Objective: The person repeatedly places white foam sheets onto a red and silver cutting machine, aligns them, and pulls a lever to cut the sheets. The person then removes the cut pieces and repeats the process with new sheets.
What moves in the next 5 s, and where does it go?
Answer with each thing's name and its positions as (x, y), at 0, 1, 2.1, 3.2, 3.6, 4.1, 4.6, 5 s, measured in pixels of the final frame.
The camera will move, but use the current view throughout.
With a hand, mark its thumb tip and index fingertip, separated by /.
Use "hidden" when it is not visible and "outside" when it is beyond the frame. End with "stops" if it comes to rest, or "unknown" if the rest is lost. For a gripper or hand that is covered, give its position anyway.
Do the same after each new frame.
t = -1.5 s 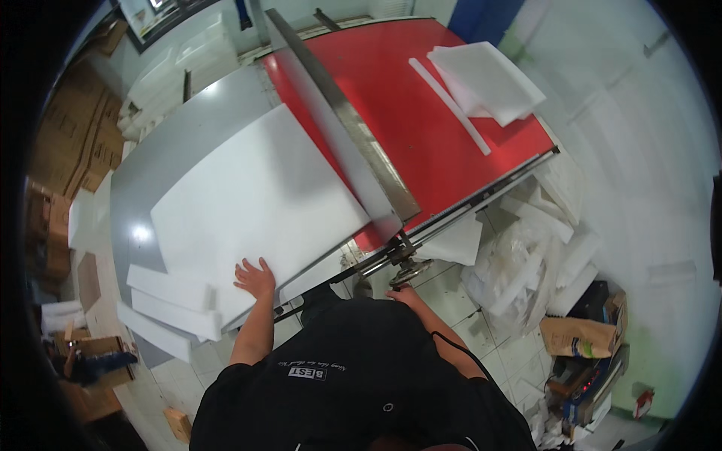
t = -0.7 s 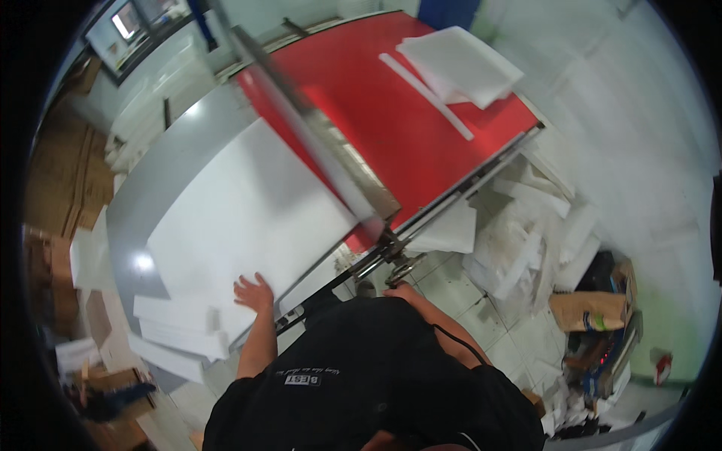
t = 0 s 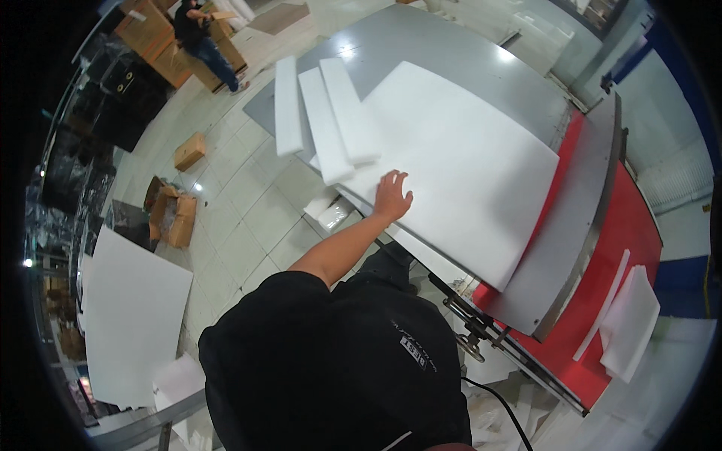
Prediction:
large white foam sheet: (457, 175) (436, 163) (447, 165) (456, 174) (472, 187) (477, 184) (474, 190) (474, 190)
narrow white foam strip: (350, 110) (343, 87) (324, 91) stops
narrow white foam strip: (324, 125) (302, 101) stops
long metal guide fence with handwheel: (578, 231) (578, 231) (578, 231) (578, 231) (578, 231) (578, 231) (578, 231) (536, 273)
left hand: (411, 195)/(403, 173) (327, 148)/(341, 134) (355, 157)/(343, 134) (354, 154)/(356, 132) (429, 205)/(440, 187) (422, 215)/(436, 183) (423, 218)/(437, 185) (430, 222)/(440, 189)
right hand: (446, 333)/(445, 337) (446, 340)/(446, 346) (443, 341)/(441, 346) (438, 334)/(437, 340) (437, 329)/(437, 336) (502, 343)/(505, 344) (545, 324)/(550, 322) (426, 348)/(424, 344)

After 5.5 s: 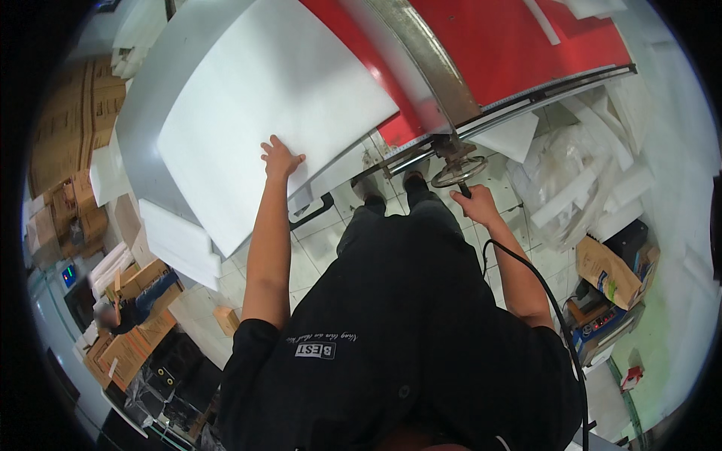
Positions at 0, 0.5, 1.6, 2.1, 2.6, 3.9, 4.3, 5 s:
long metal guide fence with handwheel: (417, 51) (428, 46) (438, 44) (441, 40) (447, 41) (435, 45) (426, 49) (425, 50)
right hand: (451, 193)/(464, 208) (479, 177)/(489, 184) (490, 169)/(495, 170) (490, 165)/(495, 165) (483, 163)/(487, 159) (491, 164)/(498, 170) (478, 174)/(488, 184) (475, 178)/(484, 187)

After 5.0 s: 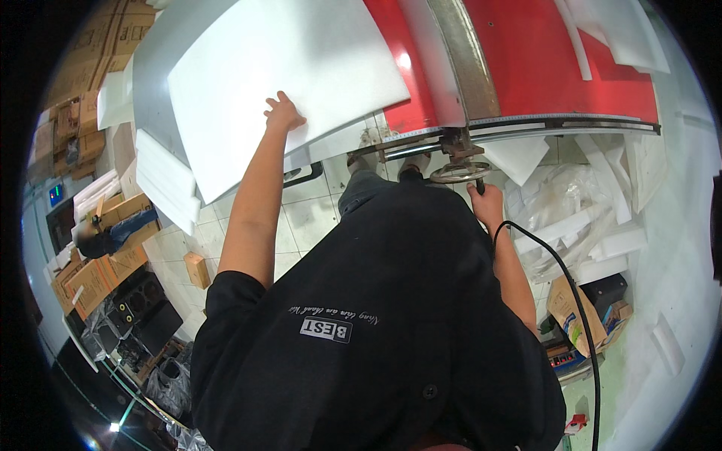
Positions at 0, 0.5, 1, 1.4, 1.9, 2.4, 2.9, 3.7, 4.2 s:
large white foam sheet: (282, 74) (282, 74) (284, 71) (291, 65) (290, 59) (299, 60) stops
long metal guide fence with handwheel: (451, 45) (454, 45) (451, 29) (444, 4) outside (450, 15) (450, 20) (445, 9) (445, 8)
left hand: (303, 121)/(277, 94) (303, 120)/(277, 94) (307, 120)/(281, 94) (324, 118)/(304, 85) (327, 116)/(312, 82) (324, 115)/(309, 83) (323, 115)/(309, 82) (328, 116)/(310, 82) (335, 120)/(308, 82)
right hand: (469, 185)/(476, 197) (470, 183)/(476, 196) (471, 183)/(479, 196) (474, 181)/(482, 193) (474, 180)/(482, 192) (471, 182)/(480, 193) (469, 182)/(478, 193) (468, 184)/(476, 194) (483, 191)/(492, 191)

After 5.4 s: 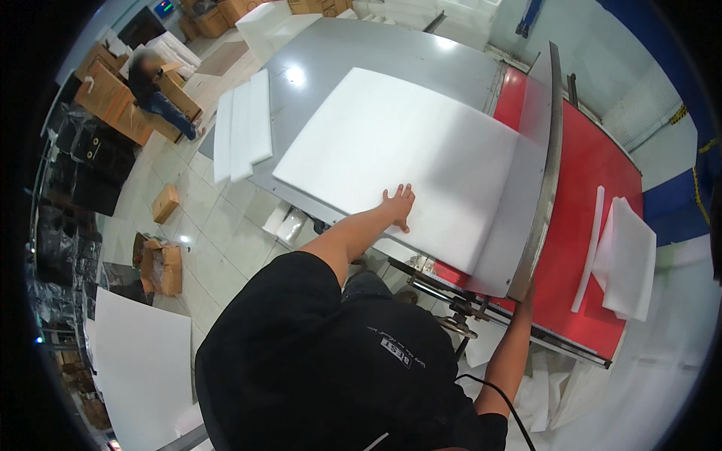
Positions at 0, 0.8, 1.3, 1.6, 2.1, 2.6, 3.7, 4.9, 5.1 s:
large white foam sheet: (404, 163) (399, 153) (405, 147) (412, 150) (423, 155) (411, 157) (386, 178) (390, 191) (395, 189)
long metal guide fence with handwheel: (532, 186) (532, 186) (542, 196) (535, 200) (532, 200) (535, 193) (549, 201) (559, 216) (561, 220)
red and silver sliding machine table: (479, 180) (479, 180) (477, 148) (489, 165) (498, 164) (486, 176) (454, 204) (460, 225) (465, 228)
right hand: (520, 272)/(515, 272) (506, 336)/(510, 334) (458, 352)/(461, 364) (455, 351)/(458, 363) (448, 343)/(450, 356) (453, 338)/(457, 351) (467, 325)/(467, 334) stops

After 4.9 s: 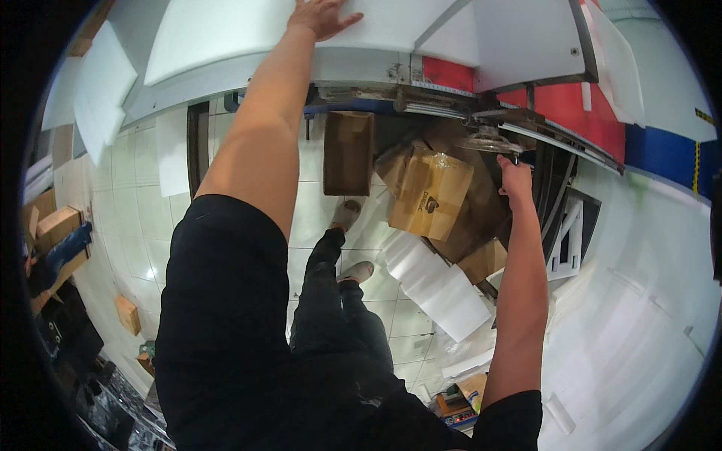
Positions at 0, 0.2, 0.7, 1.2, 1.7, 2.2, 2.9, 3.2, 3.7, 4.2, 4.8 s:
large white foam sheet: (316, 17) (323, 13) (287, 0) outside outside outside outside outside outside outside outside
wide white foam strip: hidden hidden (437, 15) (437, 15) (432, 14) (429, 12) outside outside stops
long metal guide fence with handwheel: (525, 25) (530, 30) (517, 14) (495, 1) outside outside (482, 1) (477, 9) (472, 7) (473, 7) (480, 39)
red and silver sliding machine table: (434, 23) (443, 24) (433, 6) outside outside outside (416, 3) (414, 8) (418, 1) stops
left hand: (360, 12)/outside (363, 18)/outside (341, 32)/(333, 6) (347, 39)/(343, 21) (431, 62)/(407, 70) (425, 61)/(404, 65) (172, 17)/(177, 22) (196, 49)/(172, 68) (303, 64)/(276, 43) (244, 43)/(199, 49) (255, 38)/(213, 35)
right hand: (499, 155)/(503, 170) (500, 159)/(503, 175) (498, 167)/(501, 184) (495, 176)/(500, 189) (500, 173)/(504, 187) (502, 171)/(505, 186) (500, 180)/(506, 194) (496, 181)/(500, 198) (497, 182)/(500, 197) (502, 180)/(502, 194) (503, 196)/(504, 207)

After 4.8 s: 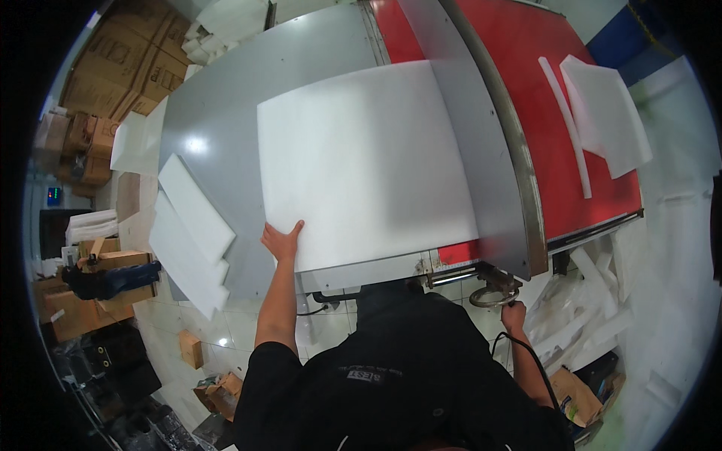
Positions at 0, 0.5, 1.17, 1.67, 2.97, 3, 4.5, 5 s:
large white foam sheet: (363, 163) (367, 158) (365, 162) (363, 180) (328, 195) (329, 195) (347, 186) (335, 180)
wide white foam strip: hidden hidden hidden hidden (444, 172) (444, 172) (274, 143) (206, 184)
long metal guide fence with handwheel: (487, 135) (479, 135) (503, 139) (518, 151) (507, 139) (506, 139) (482, 110) (480, 112)
red and silver sliding machine table: (423, 135) (424, 134) (431, 149) (437, 173) (435, 168) (434, 168) (428, 129) (427, 131)
left hand: (302, 223)/(265, 223) (299, 218)/(262, 219) (305, 207)/(276, 201) (382, 218)/(365, 199) (359, 245)/(344, 226) (359, 245)/(344, 227) (285, 211)/(281, 213) (299, 241)/(273, 247)
right hand: (504, 302)/(507, 306) (500, 300)/(502, 304) (502, 290)/(507, 291) (506, 278)/(509, 282) (508, 286)/(513, 289) (508, 287)/(513, 290) (510, 293)/(514, 299) (511, 296)/(514, 300)

